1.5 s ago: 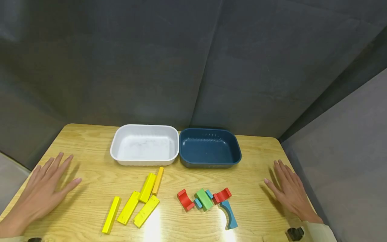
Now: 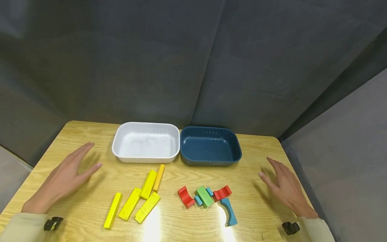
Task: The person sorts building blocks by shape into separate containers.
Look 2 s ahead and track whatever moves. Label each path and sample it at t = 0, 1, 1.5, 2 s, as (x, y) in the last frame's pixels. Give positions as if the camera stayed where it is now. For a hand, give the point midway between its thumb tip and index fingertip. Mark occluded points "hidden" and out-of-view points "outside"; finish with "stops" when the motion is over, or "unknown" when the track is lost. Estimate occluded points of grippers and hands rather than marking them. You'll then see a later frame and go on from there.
left hand: (106, 152) (117, 146) (123, 144) (128, 143)
right hand: (267, 165) (240, 158) (216, 159) (193, 165)

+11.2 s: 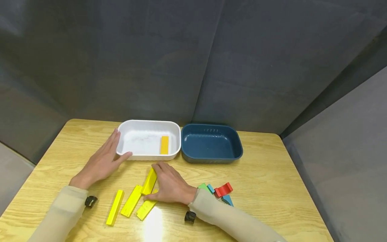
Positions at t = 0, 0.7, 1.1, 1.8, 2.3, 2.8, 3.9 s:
yellow rectangular block: (149, 182) (150, 181) (149, 181) (151, 180) (153, 180) (156, 172) (163, 146)
right hand: (155, 179) (155, 179) (155, 178) (156, 176) (158, 177) (161, 171) (168, 146)

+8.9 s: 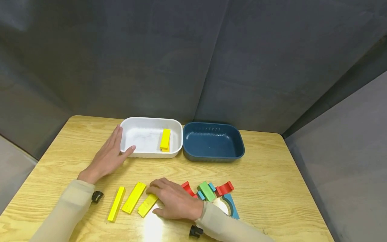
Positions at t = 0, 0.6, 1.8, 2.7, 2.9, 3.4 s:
yellow rectangular block: (149, 202) (150, 204) (150, 196) (156, 168) (157, 163) (161, 148)
right hand: (156, 198) (158, 196) (159, 192) (167, 166) (167, 161) (169, 147)

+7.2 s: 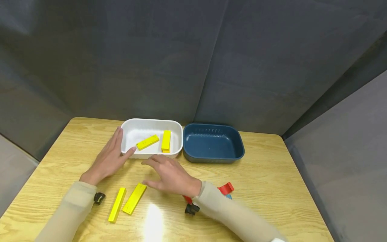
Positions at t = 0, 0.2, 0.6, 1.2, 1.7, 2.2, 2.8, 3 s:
yellow rectangular block: (135, 198) (135, 198) (135, 198) (135, 198) (133, 200) (135, 197) (141, 188) (143, 182)
right hand: (150, 171) (148, 177) (143, 190) (137, 197) (138, 200) (139, 199) (146, 189) (149, 184)

